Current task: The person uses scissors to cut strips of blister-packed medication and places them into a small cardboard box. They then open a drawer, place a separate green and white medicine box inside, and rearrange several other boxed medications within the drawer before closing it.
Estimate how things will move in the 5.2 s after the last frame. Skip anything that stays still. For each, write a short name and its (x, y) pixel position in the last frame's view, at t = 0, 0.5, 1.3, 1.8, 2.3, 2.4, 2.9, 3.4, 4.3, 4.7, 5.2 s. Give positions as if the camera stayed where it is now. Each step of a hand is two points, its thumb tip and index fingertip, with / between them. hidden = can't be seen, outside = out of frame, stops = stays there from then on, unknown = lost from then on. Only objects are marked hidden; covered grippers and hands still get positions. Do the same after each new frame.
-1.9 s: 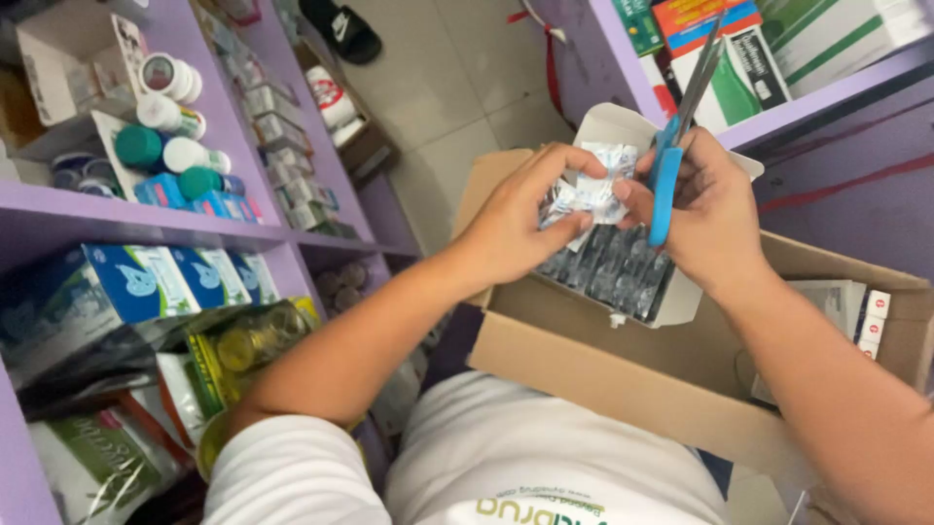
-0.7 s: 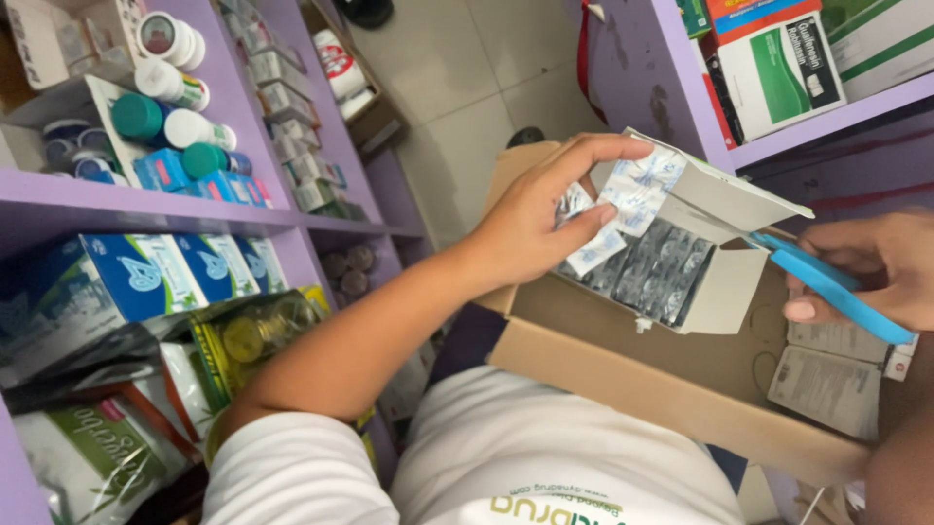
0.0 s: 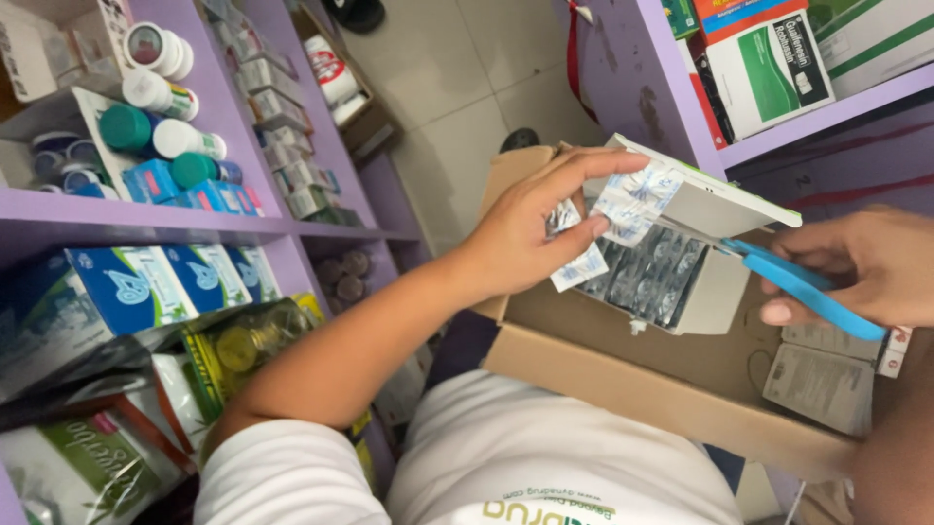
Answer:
blue-handled scissors: (737, 249) (719, 243) (718, 244) (719, 240) (706, 240) (706, 239) (709, 240) (764, 260) (705, 207) (635, 172) (608, 176)
white and silver blister strip: (638, 200) (643, 205) (640, 205) (639, 205) (641, 210) (640, 209) (643, 208) (589, 205) hidden hidden hidden
white and silver blister strip: (576, 262) (579, 267) (579, 267) (579, 267) (580, 268) (580, 269) (579, 270) (506, 273) (568, 253) hidden hidden
pink, white and green mefenamic acid box: (647, 270) (647, 270) (647, 270) (647, 270) (647, 270) (647, 270) (647, 270) (647, 270) (647, 270) (630, 247) (626, 241)
left hand: (596, 227)/(637, 161) (597, 232)/(636, 175) (599, 234)/(636, 172) (598, 231)/(636, 170) (598, 232)/(639, 178) (596, 232)/(639, 177) (599, 232)/(640, 177) (537, 239)/(594, 180) (586, 218)/(604, 177) (576, 229)/(598, 195) (568, 224)/(576, 208)
right hand: (764, 322)/(779, 288) (740, 315)/(763, 296) (742, 319)/(763, 300) (743, 298)/(752, 283) (727, 308)/(742, 291) (724, 308)/(742, 290) (741, 300)/(746, 290) (814, 337)/(779, 278) (664, 268)/(673, 218) (615, 210)/(628, 181) (599, 210)/(618, 194)

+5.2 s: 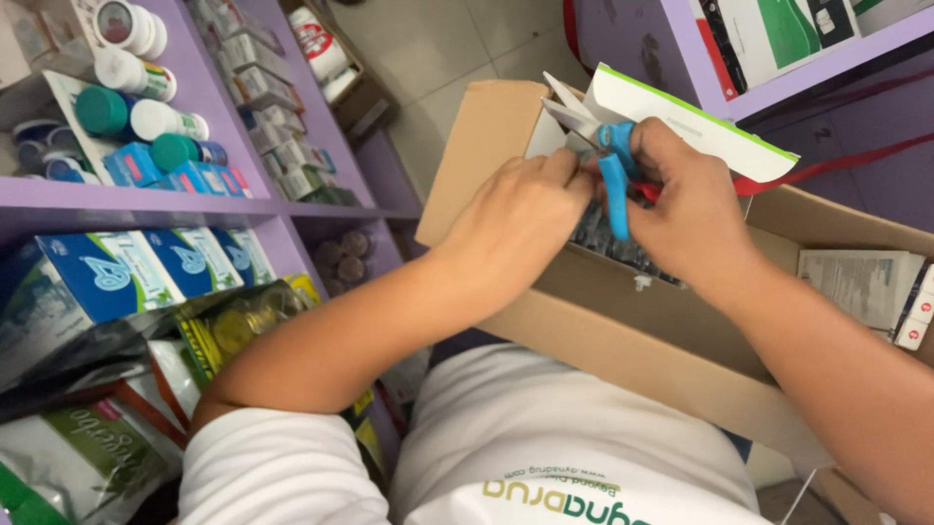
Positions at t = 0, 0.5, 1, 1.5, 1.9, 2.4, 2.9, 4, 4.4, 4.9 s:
blue-handled scissors: (609, 150) (595, 150) (598, 153) (591, 146) (640, 137) (701, 147) (714, 192) (734, 249) stops
white and silver blister strip: hidden hidden hidden hidden hidden (628, 227) (615, 165) (667, 209) stops
pink, white and green mefenamic acid box: (628, 219) (631, 224) (639, 227) (642, 228) (672, 256) stops
left hand: (568, 203)/(575, 185) (556, 212)/(568, 194) (555, 222)/(559, 201) (550, 219)/(546, 210) (556, 210)/(605, 177) (640, 197)/(626, 171) (595, 184)/(603, 150) (611, 227)/(688, 181) stops
right hand: (600, 187)/(620, 168) (601, 199)/(625, 164) (593, 208)/(620, 166) (589, 218)/(589, 168) (624, 215)/(627, 176) (661, 236)/(667, 197) (700, 272)/(702, 231) (749, 323)/(757, 284) (763, 318)/(764, 284) (760, 306)/(758, 280)

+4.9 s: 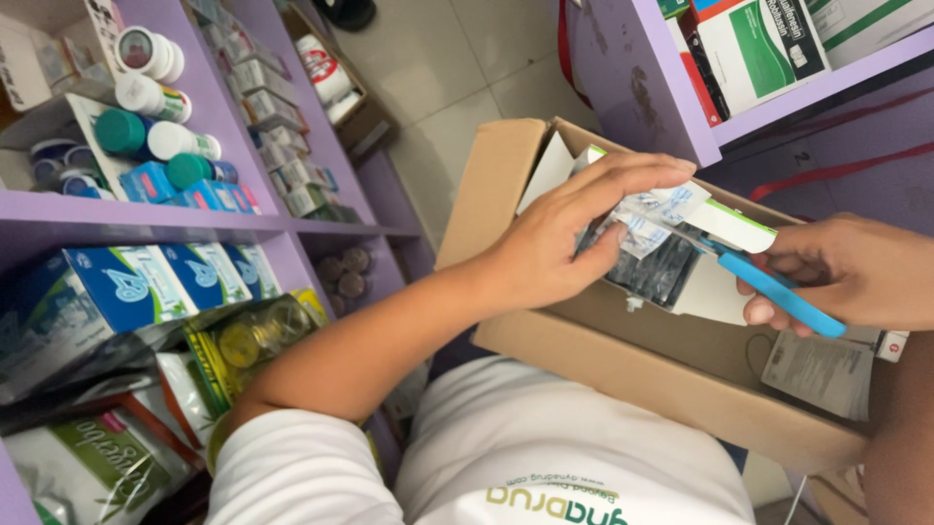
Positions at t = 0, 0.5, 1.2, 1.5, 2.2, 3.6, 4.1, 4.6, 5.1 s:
blue-handled scissors: (722, 255) (721, 253) (721, 251) (718, 243) (691, 182) (914, 322) (893, 336) outside outside
white and silver blister strip: (657, 213) (655, 213) (630, 221) (576, 217) hidden hidden hidden hidden hidden
pink, white and green mefenamic acid box: (652, 260) (652, 260) (652, 260) (652, 260) (652, 260) (652, 260) (652, 260) (652, 260) (834, 253)
left hand: (605, 231)/(673, 181) (605, 229)/(672, 179) (595, 231)/(654, 173) (553, 218)/(583, 182) (554, 189)/(564, 177) (862, 347)/(886, 352) (821, 321)/(834, 320) (837, 315)/(849, 309) (725, 238)/(752, 214)
right hand: (751, 312)/(749, 286) (753, 303)/(748, 291) (758, 291)/(746, 278) (730, 313)/(763, 242) (682, 266)/(724, 209) (851, 359)/(878, 302) (859, 363)/(882, 327) (877, 348)/(904, 321) (762, 239)/(791, 224)

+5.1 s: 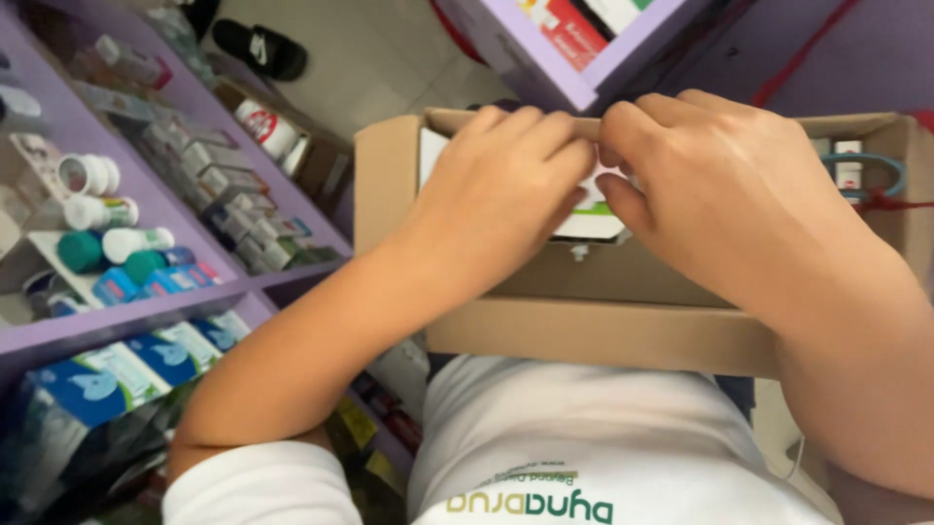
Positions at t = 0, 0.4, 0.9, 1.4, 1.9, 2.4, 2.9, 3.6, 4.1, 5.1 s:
pink, white and green mefenamic acid box: (587, 201) (557, 212) (562, 220) (561, 206) (558, 203) (571, 211) (561, 214) (562, 212) (574, 219) (592, 211)
left hand: (577, 194)/(586, 164) (472, 278)/(470, 193) (466, 203)/(458, 160) (470, 150)/(438, 111) (529, 245)/(497, 227) (493, 348)/(434, 307) (503, 257)/(515, 241) (520, 265)/(520, 259) (527, 276)/(530, 213) (525, 271)/(542, 178)
right hand: (612, 183)/(628, 161) (607, 236)/(603, 180) (614, 237)/(646, 168) (634, 174)/(684, 131) (636, 142)/(650, 128) (601, 281)/(621, 224) (590, 277)/(604, 233) (590, 268)/(599, 245) (593, 265)/(638, 200) (641, 274)/(657, 183)

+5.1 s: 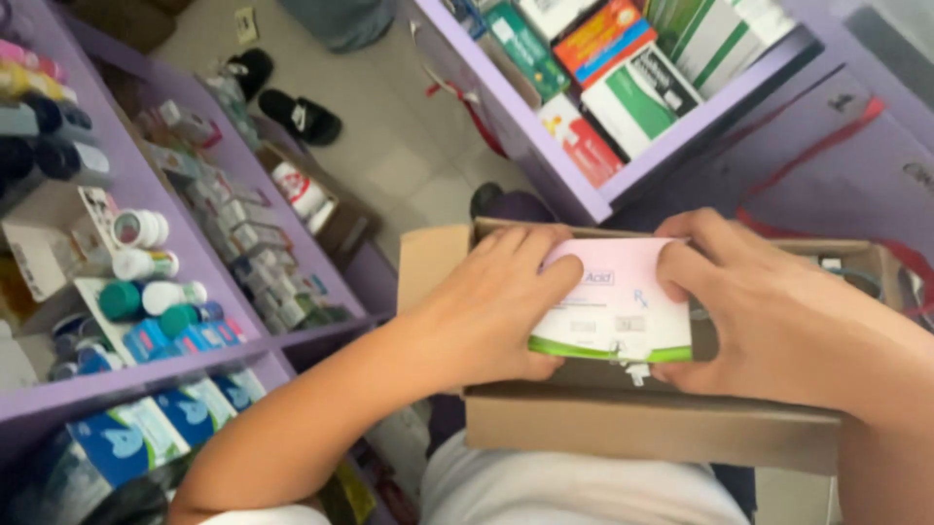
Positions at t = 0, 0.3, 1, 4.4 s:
pink, white and green mefenamic acid box: (610, 299) (596, 190) outside (598, 6)
left hand: (550, 359)/(572, 276) (517, 248)/(548, 145) (499, 5)/outside outside
right hand: (660, 371)/(676, 288) (639, 269)/(667, 175) (556, 53)/outside (593, 45)/outside

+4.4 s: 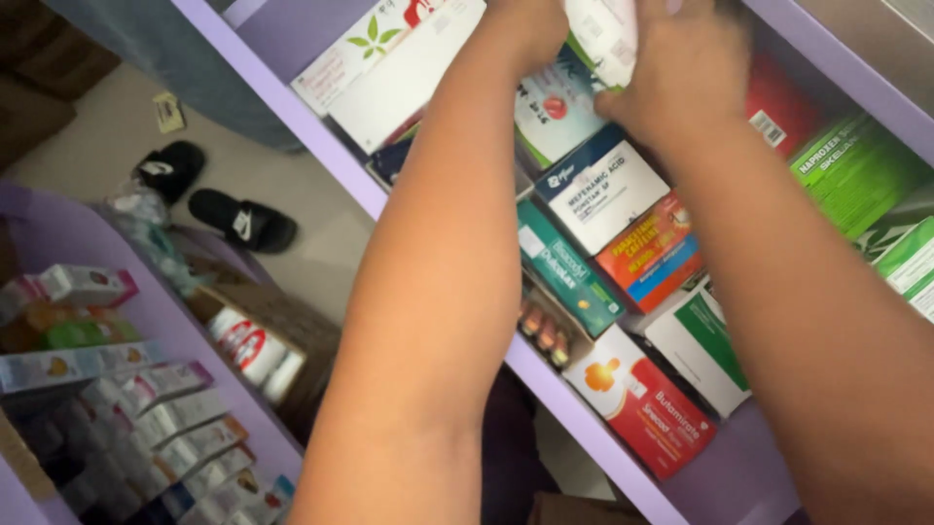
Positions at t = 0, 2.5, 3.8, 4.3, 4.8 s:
pink, white and green mefenamic acid box: (601, 32) hidden (640, 49) stops
green and pale blue medicine box: (555, 111) (561, 126) (529, 98) (531, 92) (529, 86)
left hand: (556, 9)/(560, 14) (519, 82)/(534, 50) unknown
right hand: (604, 99)/(652, 9) (555, 42)/(562, 66) (526, 98)/(564, 40) (515, 173)/(570, 94) (551, 116)/(571, 95)

